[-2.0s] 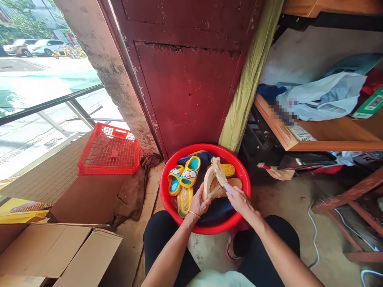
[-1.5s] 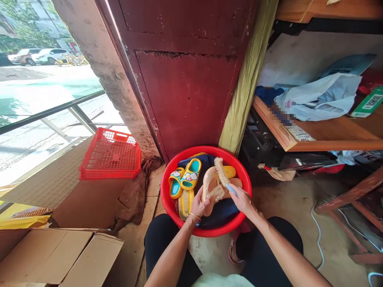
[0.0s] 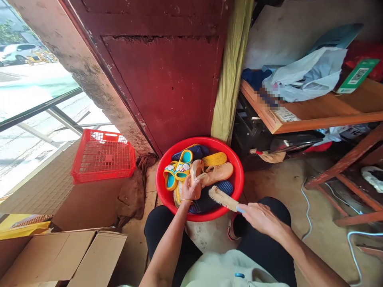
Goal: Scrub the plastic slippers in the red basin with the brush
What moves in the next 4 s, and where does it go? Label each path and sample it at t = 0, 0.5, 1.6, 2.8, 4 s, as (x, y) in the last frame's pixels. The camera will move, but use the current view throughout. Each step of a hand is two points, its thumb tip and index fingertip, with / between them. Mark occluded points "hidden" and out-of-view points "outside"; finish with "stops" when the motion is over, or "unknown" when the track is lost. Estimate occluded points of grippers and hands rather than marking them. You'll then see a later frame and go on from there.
scrub brush with blue handle: (229, 203) hidden (227, 168) (207, 170) (200, 177)
navy blue slide slipper: (211, 198) (211, 198) (211, 198) (196, 170) (200, 169)
left hand: (197, 180)/(193, 175) (208, 189)/(210, 180) (212, 205)/(210, 194) (196, 182)/(187, 172) (196, 183)/(194, 175)

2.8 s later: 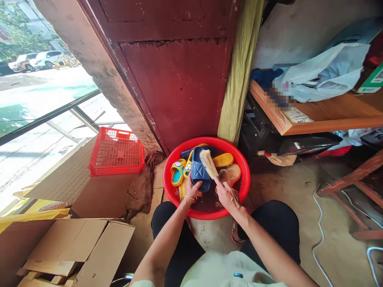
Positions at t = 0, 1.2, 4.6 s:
scrub brush with blue handle: (212, 169) (205, 175) (235, 175)
right hand: (217, 188)/(214, 178) (218, 191)/(214, 181) (250, 177)/(243, 173)

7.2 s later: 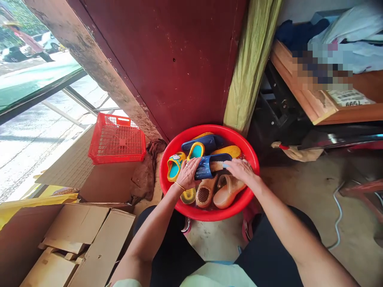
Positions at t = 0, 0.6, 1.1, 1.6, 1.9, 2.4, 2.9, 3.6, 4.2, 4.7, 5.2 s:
scrub brush with blue handle: (220, 165) (227, 162) (225, 170) (234, 162) (222, 145) (236, 138) (212, 143) (203, 167) (207, 162) (225, 159) (218, 154)
navy blue slide slipper: (208, 167) (202, 170) (202, 170) (199, 166) (207, 169) (208, 151) (191, 159) (195, 165) (206, 168) (204, 169) (206, 174)
left hand: (200, 182)/(201, 159) (197, 184)/(198, 162) (194, 185)/(196, 163) (193, 182)/(191, 160) (201, 184)/(197, 159) (197, 163)/(185, 150) (185, 153)/(189, 151) (192, 156)/(191, 148) (197, 159)/(198, 155) (194, 158)/(193, 157) unknown
right hand: (229, 169)/(226, 166) (239, 166)/(237, 161) (239, 172)/(236, 168) (245, 165)/(244, 161) (224, 170)/(225, 164) (215, 160)/(220, 160) (219, 164)/(216, 152) (220, 185)/(208, 172) (218, 180)/(212, 167) (231, 174)/(228, 164) (226, 169)/(223, 157)

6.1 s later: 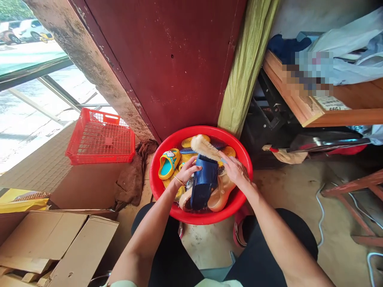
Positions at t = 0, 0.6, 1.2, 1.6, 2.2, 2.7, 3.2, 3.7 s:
scrub brush with blue handle: (211, 151) (209, 150) (193, 155) (203, 150) (218, 156) (219, 163) (229, 155) (232, 153)
navy blue slide slipper: (203, 182) (198, 169) (201, 178) (197, 168) (193, 165) (189, 163) (197, 171) (185, 157)
left hand: (200, 168)/(202, 159) (187, 156)/(190, 156) (197, 166)/(196, 158) (187, 155)/(190, 153) unknown
right hand: (228, 164)/(223, 153) (216, 166)/(212, 159) (209, 172)/(203, 160) (214, 171)/(210, 158) (224, 170)/(223, 158) (226, 173)/(221, 168) (233, 168)/(229, 161) (230, 166)/(239, 156)

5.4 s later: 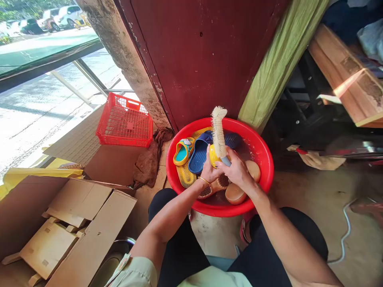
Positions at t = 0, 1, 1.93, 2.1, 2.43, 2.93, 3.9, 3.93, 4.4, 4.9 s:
scrub brush with blue handle: (220, 139) (233, 146) (220, 151) (220, 153) (239, 153) (235, 155) (222, 177) (224, 181) (221, 175) (229, 185)
yellow and teal child's slipper: (214, 155) (220, 154) (202, 146) (201, 146) (207, 150) (209, 154) (215, 147) (215, 147) (210, 145) (218, 150)
left hand: (230, 166)/(219, 148) (213, 151)/(211, 147) (190, 141)/(197, 141) (190, 143)/(197, 142) (186, 140)/(196, 141) (204, 145)/(203, 143) (210, 146)/(213, 146) (212, 147)/(214, 146) (206, 144)/(207, 142) (215, 151)/(217, 147)
right hand: (221, 160)/(226, 145) (235, 165)/(234, 152) (230, 171)/(223, 158) (234, 171)/(224, 159) (245, 168)/(242, 158) (239, 168)/(235, 157) (219, 164)/(215, 156) (218, 164)/(215, 155) (224, 182)/(218, 172) (219, 163)/(217, 156)

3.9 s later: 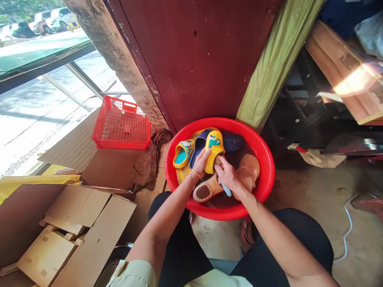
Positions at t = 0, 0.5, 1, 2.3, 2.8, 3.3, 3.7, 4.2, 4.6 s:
scrub brush with blue handle: (224, 183) (221, 177) (229, 187) (218, 180) (227, 180) (244, 159) (230, 162) (243, 142) (241, 145)
beige flip-flop: (248, 173) (248, 173) (248, 173) (248, 173) (248, 173) (248, 173) (248, 173) (239, 170) (225, 154)
yellow and teal child's slipper: (214, 149) (209, 148) (217, 152) (206, 147) (211, 150) (204, 139) (192, 147) (191, 151) (191, 151)
left hand: (210, 149)/(213, 148) (204, 146)/(205, 144) (214, 153)/(215, 149) (198, 144)/(203, 143) (209, 148)/(207, 144) (201, 142)/(198, 138) (187, 147)/(183, 141) (226, 160)/(228, 162) (223, 163)/(222, 153)
right hand: (217, 166)/(214, 157) (224, 185)/(217, 174) (218, 165)/(216, 158) (223, 188)/(215, 176) (218, 174)/(214, 164) (251, 177)/(254, 168) (244, 174)/(244, 169) (246, 160)/(247, 154) (234, 159)/(237, 151)

